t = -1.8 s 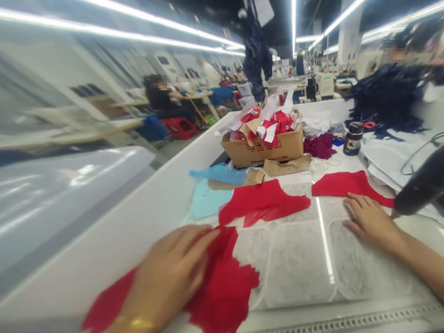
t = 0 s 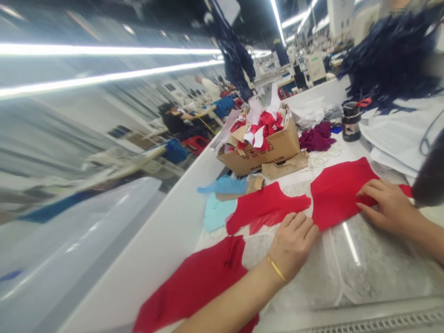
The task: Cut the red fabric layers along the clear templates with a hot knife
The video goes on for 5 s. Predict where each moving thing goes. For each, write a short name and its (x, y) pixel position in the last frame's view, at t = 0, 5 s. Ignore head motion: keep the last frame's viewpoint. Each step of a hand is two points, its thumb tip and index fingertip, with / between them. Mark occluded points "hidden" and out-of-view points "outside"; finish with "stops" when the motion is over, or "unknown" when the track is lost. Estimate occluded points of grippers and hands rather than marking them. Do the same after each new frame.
red fabric panel: (341, 191) (326, 232)
left hand: (314, 224)/(312, 236) (255, 182)/(255, 188)

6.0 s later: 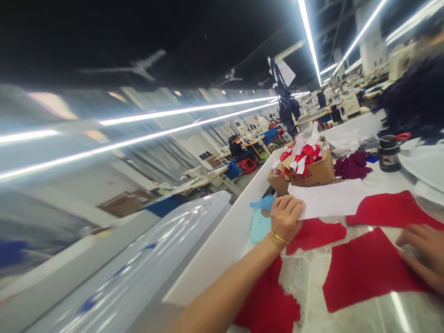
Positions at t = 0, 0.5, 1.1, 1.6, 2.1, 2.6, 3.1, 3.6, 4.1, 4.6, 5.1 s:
white paper pattern piece: (326, 199) (330, 203) (320, 174) (340, 165) (346, 153) (358, 161) (365, 171) stops
sheer red mesh piece: (314, 234) (314, 234) (314, 234) (314, 234) (314, 234) (314, 234) (314, 234) (314, 234) (314, 234) (314, 234) (296, 244)
left hand: (300, 208)/(304, 209) (300, 211)/(309, 210) (308, 194)/(306, 200) (330, 173)/(328, 175) (342, 159)/(338, 160) (359, 183)/(359, 181) (363, 323)/(370, 284) outside/(350, 299) outside/(346, 300) (308, 251)/(311, 247) (308, 219)/(305, 216)

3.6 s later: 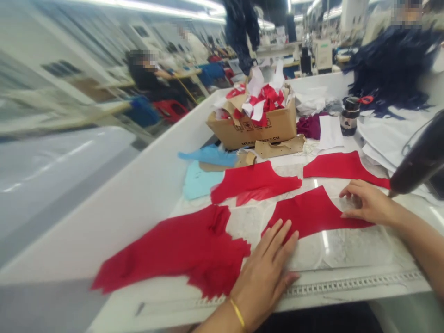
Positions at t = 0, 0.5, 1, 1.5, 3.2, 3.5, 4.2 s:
sheer red mesh piece: (253, 181) (253, 181) (253, 181) (265, 184) (276, 175) (300, 177) (307, 213)
left hand: (291, 265)/(297, 234) (291, 266)/(293, 236) (260, 204)/(264, 199) (262, 172)/(259, 169) (247, 177)/(236, 180) (244, 179)/(247, 182) (265, 236)/(270, 246)
right hand: (340, 212)/(342, 200) (338, 210)/(345, 199) (322, 192)/(326, 190) (280, 190)/(283, 187) (294, 175)/(303, 164) unknown

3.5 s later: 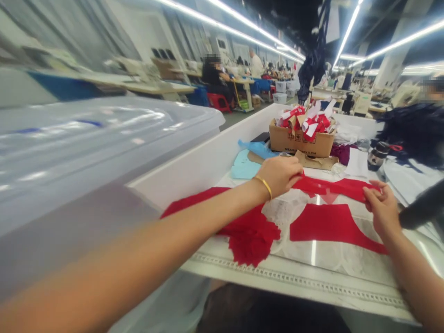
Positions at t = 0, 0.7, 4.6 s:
sheer red mesh piece: (332, 190) (328, 224) (320, 226)
black hot knife: (424, 207) (424, 207) (388, 170)
left hand: (297, 177)/(296, 179) (302, 225)/(300, 236) (359, 270)/(351, 231)

